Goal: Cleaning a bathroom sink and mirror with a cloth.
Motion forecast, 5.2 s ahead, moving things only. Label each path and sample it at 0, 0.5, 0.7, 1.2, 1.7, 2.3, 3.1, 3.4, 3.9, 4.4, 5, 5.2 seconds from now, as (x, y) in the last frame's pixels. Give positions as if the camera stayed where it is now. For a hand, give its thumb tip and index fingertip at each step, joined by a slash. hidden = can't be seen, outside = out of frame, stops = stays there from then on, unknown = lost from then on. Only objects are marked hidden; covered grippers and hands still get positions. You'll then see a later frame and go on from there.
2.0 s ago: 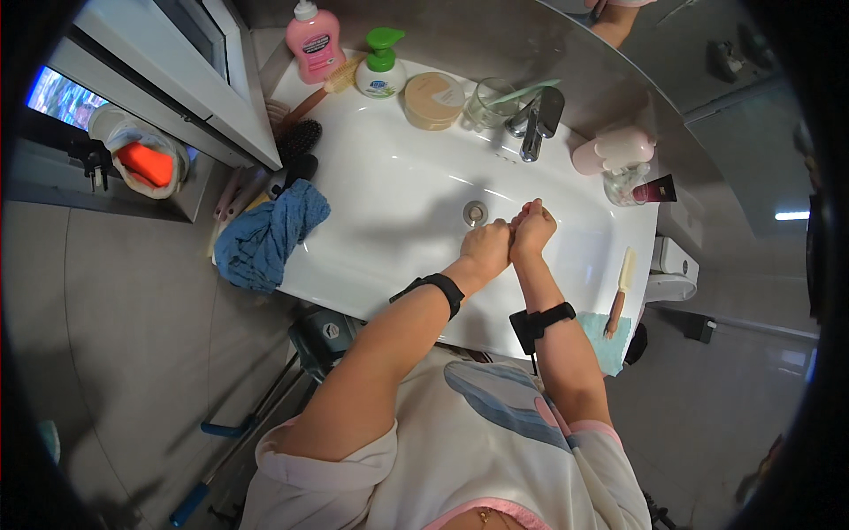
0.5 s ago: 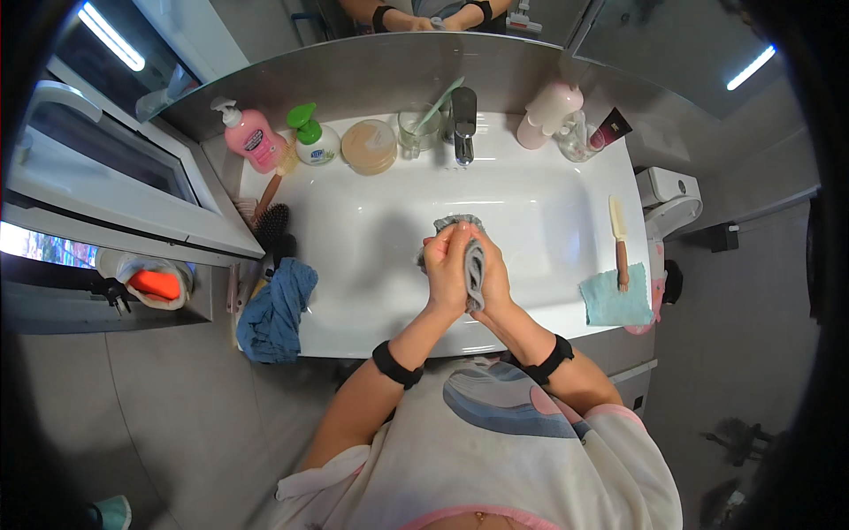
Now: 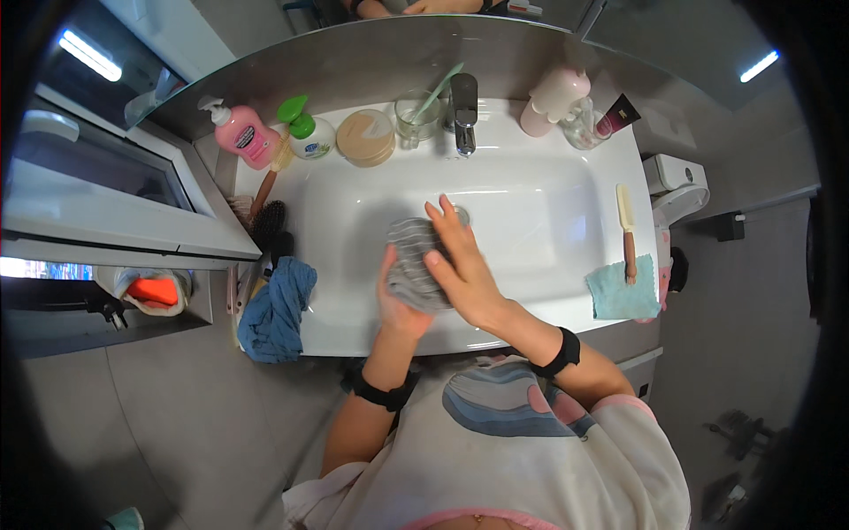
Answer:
gray striped cloth: (415, 265) (410, 269) (395, 272) (431, 285) (582, 188) (495, 300) (437, 317) (452, 316) (450, 300) (492, 313) (526, 309) (596, 296)
light teal cloth: (624, 290) (624, 290) (624, 290) (624, 290) (624, 290) (624, 290) (624, 290) (624, 290) (624, 290) (624, 290) (635, 273) (632, 271)
left hand: (391, 245)/(422, 224) (383, 259)/(409, 252) (371, 264)/(405, 246) (375, 265)/(415, 261) (416, 273)/(419, 269) (383, 289)/(386, 280) (353, 309)/(355, 295) (433, 340)/(422, 314) (375, 350)/(367, 338) (485, 346)/(475, 309) (511, 338)/(532, 303) (577, 326)/(599, 295)
right hand: (431, 251)/(432, 211) (414, 267)/(418, 246) (391, 298)/(393, 252) (423, 276)/(415, 269) (576, 205)/(577, 178) (485, 322)/(478, 295) (442, 358)/(421, 336) (459, 364)/(435, 339) (435, 320)/(431, 294) (488, 336)/(480, 301) (624, 274)/(627, 259) (621, 272)/(622, 257)

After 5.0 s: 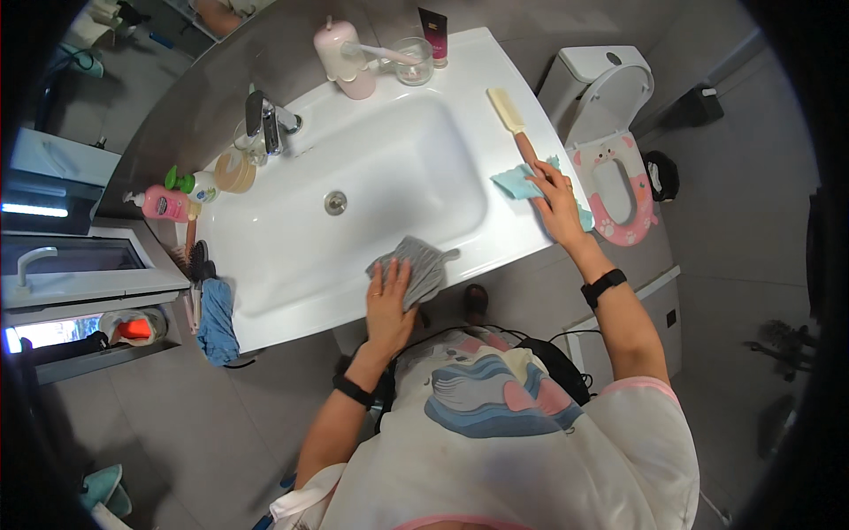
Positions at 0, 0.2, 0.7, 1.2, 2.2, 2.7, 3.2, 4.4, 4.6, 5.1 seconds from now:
gray striped cloth: (413, 269) (496, 232) (318, 284) (439, 266) (256, 307) (378, 277) (279, 298) (371, 221) (353, 295) (286, 329)
left hand: (410, 304)/(411, 261) (486, 273)/(494, 231) (330, 299)/(318, 280) (444, 306)/(448, 265) (251, 318)/(247, 311) (387, 283)/(376, 267) (307, 309)/(298, 297) (272, 352)/(276, 344) (269, 366)/(274, 357) (280, 379)/(284, 371)
right hand: (536, 195)/(529, 177) (531, 195)/(523, 177) (534, 197)/(524, 179) (537, 194)/(525, 176) (546, 192)/(532, 170) (546, 188)/(534, 167) (527, 211)/(526, 177) (399, 225)/(376, 212) (383, 303)/(349, 301) (314, 339)/(290, 344)

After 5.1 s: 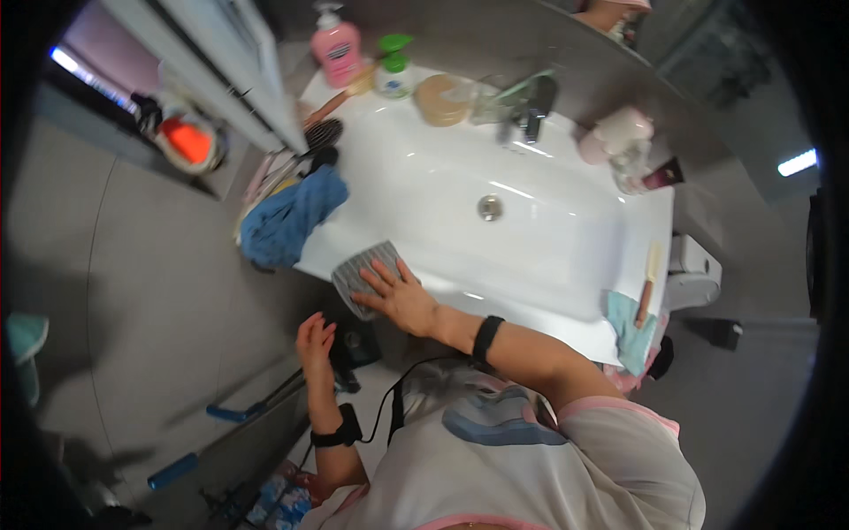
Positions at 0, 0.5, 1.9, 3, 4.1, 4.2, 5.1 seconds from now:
gray striped cloth: (367, 277) (570, 271) (645, 247) (645, 247) (645, 247) (645, 247) hidden
left hand: (316, 317)/(319, 309) (360, 268)/(362, 261) (438, 258)/(431, 248) (468, 248)/(469, 241) (557, 414)/(564, 404) (554, 428)/(561, 418) (518, 515)/(520, 517)
right hand: (386, 305)/(357, 292) (585, 278)/(586, 259) (623, 279)/(632, 260) (622, 292)/(639, 279) (567, 475)/(586, 466) (562, 484)/(581, 476) outside

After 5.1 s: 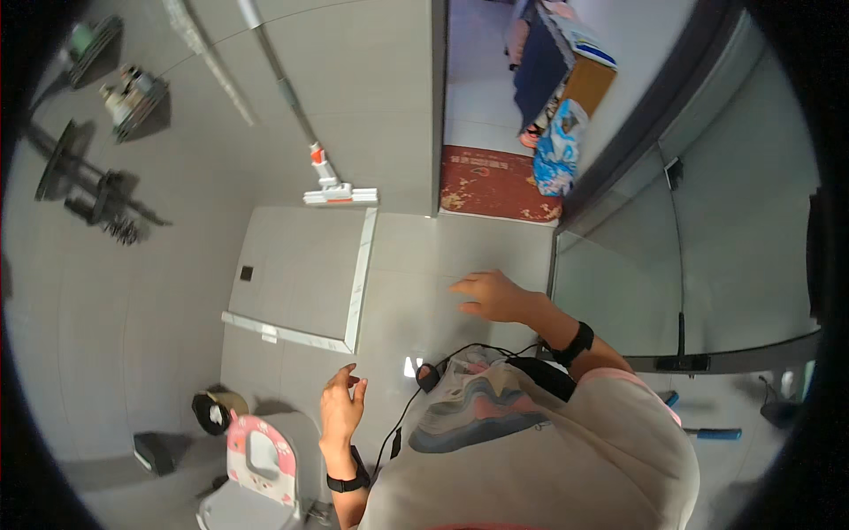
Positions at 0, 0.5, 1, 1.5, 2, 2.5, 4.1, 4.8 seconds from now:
blue and white plastic bag: (560, 148) (560, 148) (560, 148) (560, 148) (560, 148) (560, 148) (556, 146) (528, 170)
left hand: (364, 380)/(354, 366) (412, 256)/(405, 239) (336, 4)/(310, 2) outside outside outside outside (524, 87)/(509, 86)
right hand: (463, 306)/(452, 289) (531, 248)/(528, 234) (542, 167)/(539, 158) (557, 139)/(557, 133) (537, 99)/(535, 95) (535, 99)/(532, 97) (551, 137)/(559, 137) (543, 162)/(546, 165)

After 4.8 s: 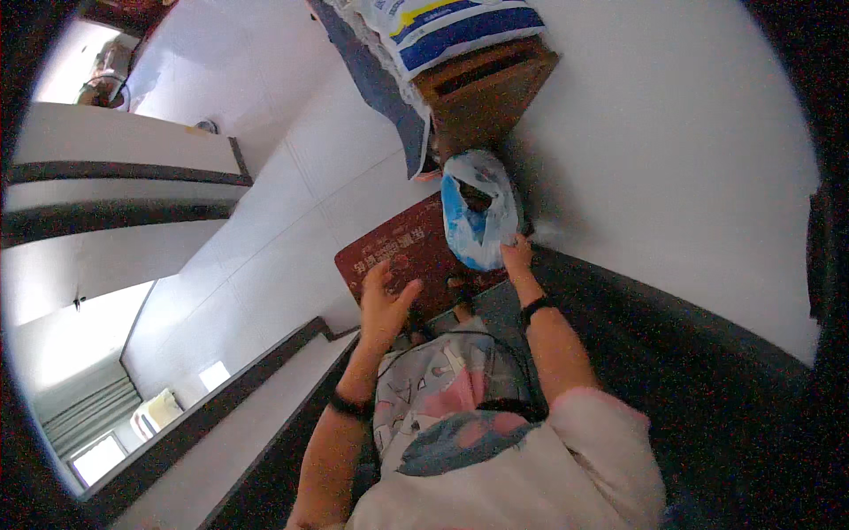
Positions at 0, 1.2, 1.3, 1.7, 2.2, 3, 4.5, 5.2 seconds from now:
blue and white plastic bag: (480, 209) (419, 263) (430, 269) (433, 276) (431, 259) (442, 244) (522, 202) (521, 187)
left hand: (409, 282)/(383, 262) (346, 280)/(347, 275) (352, 292)/(352, 290) (341, 309)/(342, 311) (340, 282)/(349, 280) (377, 261)/(371, 256) (493, 206)/(483, 194) (479, 189)/(472, 173)
right hand: (496, 240)/(502, 235) (478, 286)/(472, 270) (492, 295)/(488, 280) (494, 316)/(492, 301) (480, 296)/(477, 279) (480, 270)/(481, 254) (553, 229)/(586, 219) (550, 225)/(574, 210)

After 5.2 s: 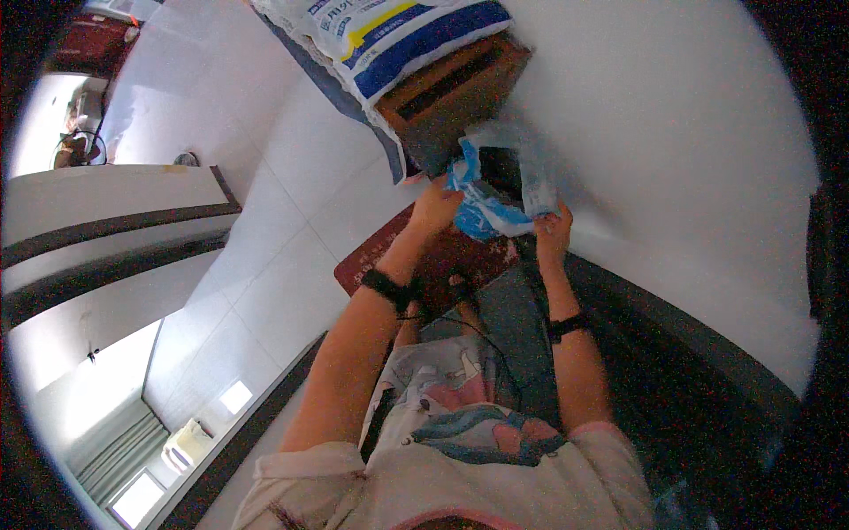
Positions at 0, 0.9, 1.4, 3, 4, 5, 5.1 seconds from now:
blue and white plastic bag: (501, 182) (499, 202) (499, 202) hidden hidden hidden hidden
left hand: (457, 194)/(449, 179) (247, 248)/(251, 230) (206, 219)/(209, 208) (176, 22)/(178, 17) outside outside outside
right hand: (535, 217)/(557, 198) (550, 170)/(561, 154) (402, 89)/(397, 74) unknown

